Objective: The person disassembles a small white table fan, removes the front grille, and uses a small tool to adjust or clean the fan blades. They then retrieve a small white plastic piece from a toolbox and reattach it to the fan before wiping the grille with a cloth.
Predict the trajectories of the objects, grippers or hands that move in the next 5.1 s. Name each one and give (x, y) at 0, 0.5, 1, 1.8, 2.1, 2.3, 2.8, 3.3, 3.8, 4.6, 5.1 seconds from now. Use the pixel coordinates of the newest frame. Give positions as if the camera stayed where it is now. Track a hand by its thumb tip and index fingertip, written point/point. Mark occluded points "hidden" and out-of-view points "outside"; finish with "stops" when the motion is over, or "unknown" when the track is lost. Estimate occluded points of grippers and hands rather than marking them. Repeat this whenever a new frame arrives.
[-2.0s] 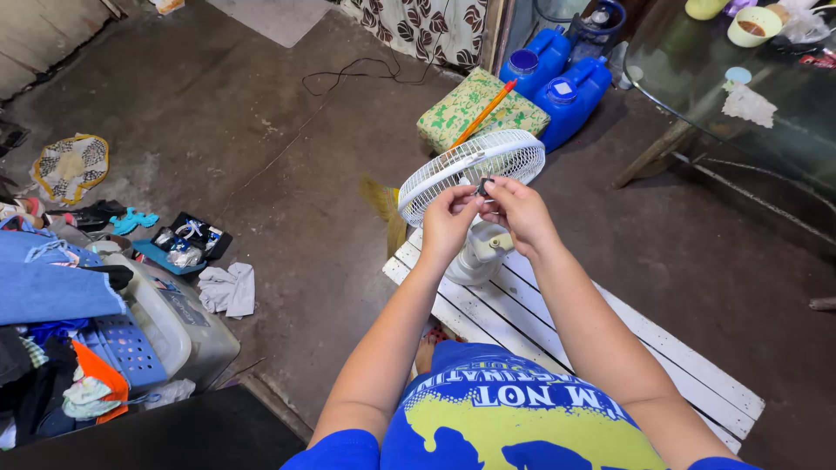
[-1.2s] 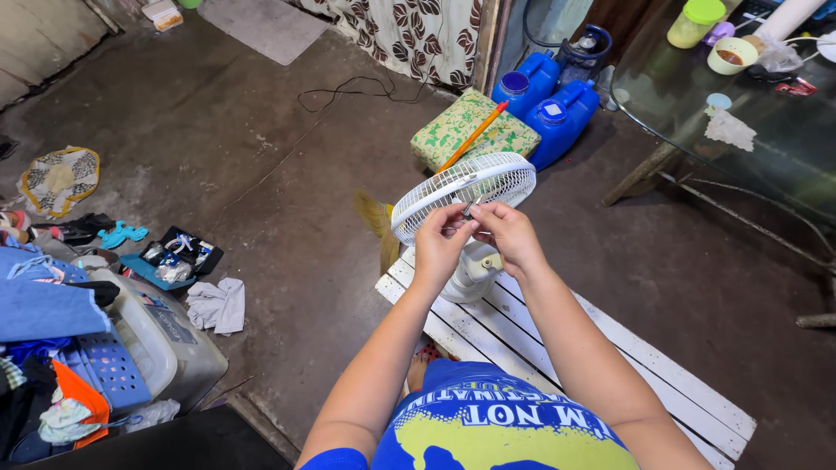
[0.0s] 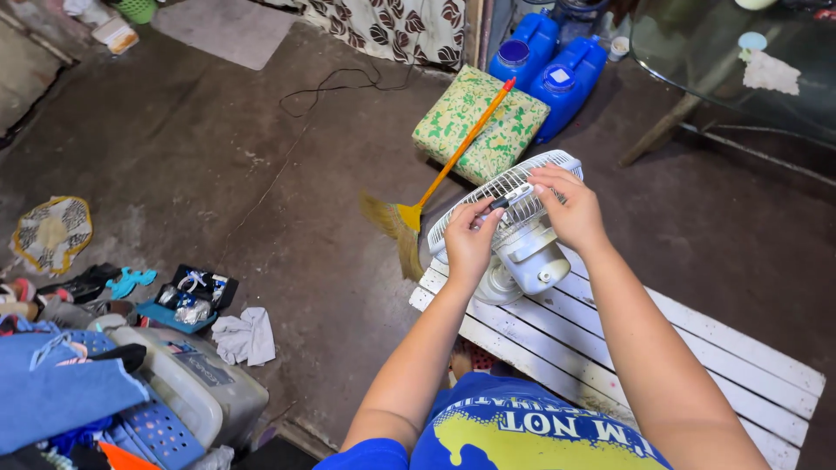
right hand: (537, 189)/(531, 179) (534, 191)/(528, 181) (532, 192)/(527, 182) (526, 197)/(523, 183) (526, 198)/(523, 185) (525, 197)/(520, 184) (518, 206)/(519, 184) (514, 215)/(507, 196) (510, 212)/(510, 195) (516, 213)/(518, 181) (514, 214)/(517, 185)

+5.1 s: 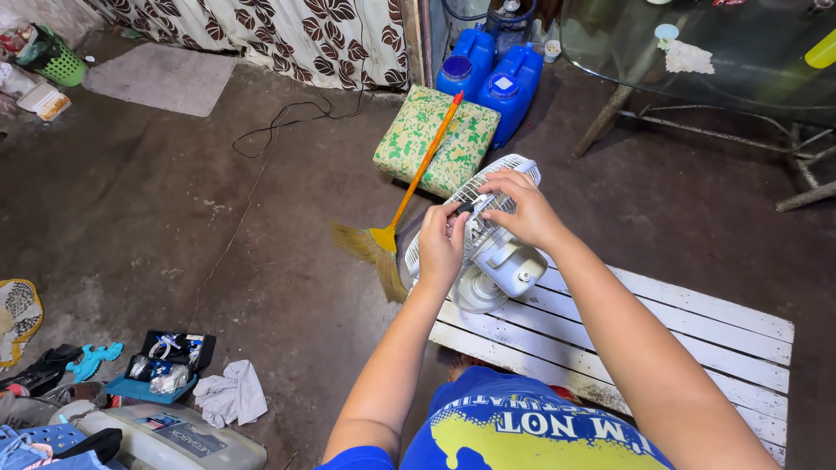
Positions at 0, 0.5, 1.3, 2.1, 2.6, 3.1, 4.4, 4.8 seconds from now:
left hand: (467, 215)/(459, 206) (470, 216)/(462, 208) (472, 217)/(465, 205) (474, 217)/(461, 210) (467, 227)/(477, 211) (482, 215)/(468, 202) (475, 226)/(468, 211) (477, 218)/(466, 202)

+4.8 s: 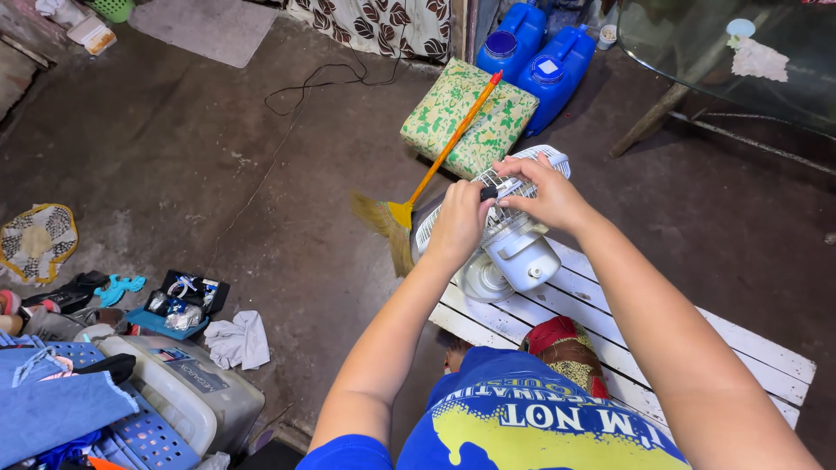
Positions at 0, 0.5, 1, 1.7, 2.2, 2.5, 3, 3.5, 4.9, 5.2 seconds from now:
small black screwdriver: (487, 193) hidden hidden (484, 190) (492, 186) (492, 185) (496, 186) (498, 186) (491, 194) (496, 211)
left hand: (493, 204)/(484, 186) (496, 193)/(480, 198) (495, 186)/(480, 196) (492, 198)/(477, 188) (497, 195)/(487, 179) (498, 195)/(486, 181) (501, 195)/(488, 194) (497, 200)/(490, 193) (492, 205)/(486, 188) (501, 222)/(489, 210)
right hand: (503, 206)/(500, 176) (509, 200)/(504, 169) (519, 178)/(518, 176) (523, 178)/(521, 173) (525, 175)/(523, 170) (526, 174)/(522, 168) (527, 179)/(523, 171) (529, 181)/(524, 173) (546, 165)/(575, 148) (522, 169)/(524, 143)

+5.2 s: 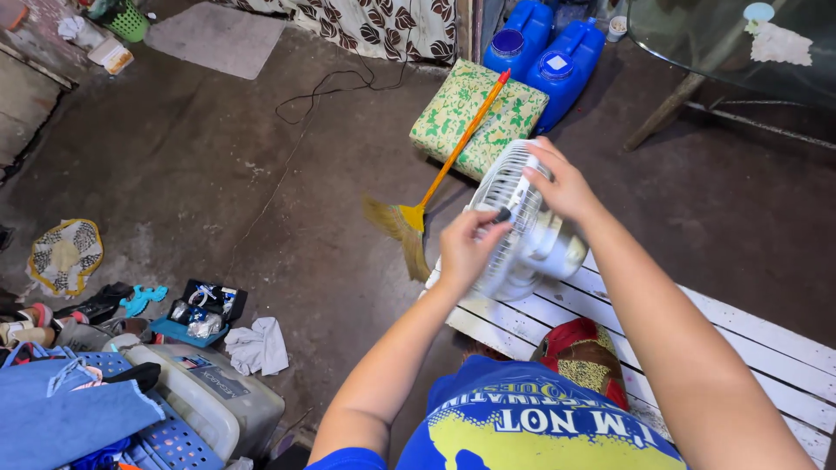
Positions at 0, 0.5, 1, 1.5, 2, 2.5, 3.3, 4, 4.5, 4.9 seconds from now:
small white table fan: (519, 227) (525, 240) (531, 256) (527, 257) (530, 252) (529, 254) stops
small black screwdriver: (502, 217) (558, 240) (577, 232) (568, 242) (584, 244) (580, 245) (581, 247) (577, 247) (573, 255) (565, 258)
left hand: (507, 227)/(494, 216) (574, 248)/(554, 241) (530, 240)/(528, 213) (538, 246)/(531, 219) (550, 252)/(530, 232) (537, 246)/(535, 239) (540, 248)/(537, 241) (574, 261)/(570, 243) (567, 272)/(565, 249) (562, 272)/(560, 254)
right hand: (527, 172)/(528, 147) (567, 231)/(572, 225) (570, 240)/(573, 229) (565, 254)/(567, 238) (577, 254)/(576, 239) (575, 255)/(576, 243) (574, 258)/(574, 240) (573, 261)/(575, 245) (579, 267)/(576, 248) (565, 271)/(568, 258)

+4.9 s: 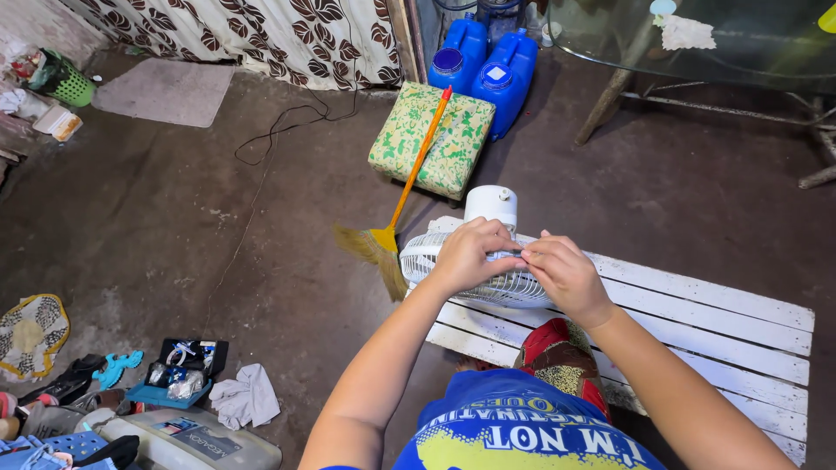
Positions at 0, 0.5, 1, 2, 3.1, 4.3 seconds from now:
small black screwdriver: (521, 255) (518, 260) (513, 265) (515, 265) (532, 261) (129, 349)
left hand: (521, 268)/(517, 251) (517, 275)/(514, 254) (509, 278)/(512, 256) (514, 281)/(511, 259) (521, 272)/(517, 247) (144, 352)/(141, 347)
right hand: (524, 267)/(524, 254) (524, 270)/(522, 255) (521, 276)/(520, 261) (519, 280)/(520, 269) (538, 271)/(537, 259) (126, 361)/(99, 353)

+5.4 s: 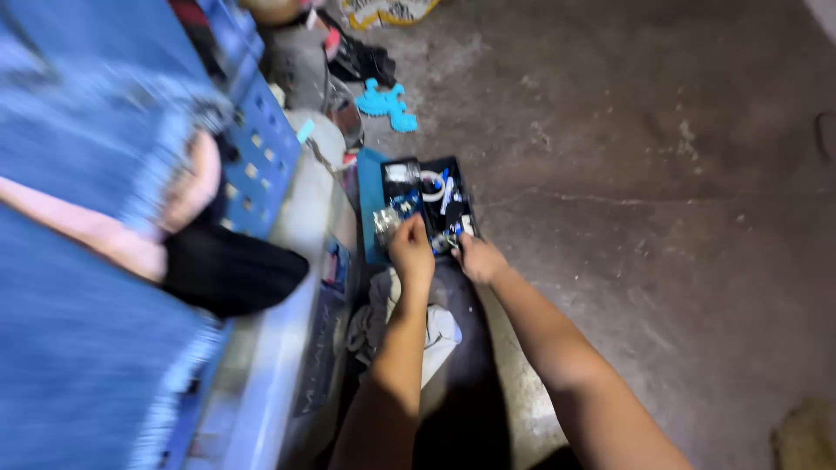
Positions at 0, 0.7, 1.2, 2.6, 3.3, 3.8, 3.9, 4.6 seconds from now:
black toolbox with teal lid: (418, 209) (506, 248) (617, 339) (630, 353) (635, 356) (636, 355) (636, 356) (633, 349)
left hand: (420, 216)/(419, 213) (496, 214)/(494, 212) (626, 307)/(626, 300) (592, 347)/(605, 342) (614, 367)/(626, 365) (624, 367)/(632, 367) stops
right hand: (456, 249)/(465, 242) (566, 277)/(576, 273) (627, 389)/(637, 383) (637, 371)/(642, 370) (597, 378)/(595, 372) (632, 388)/(622, 378) (631, 392)/(620, 384) (606, 398)/(605, 398)

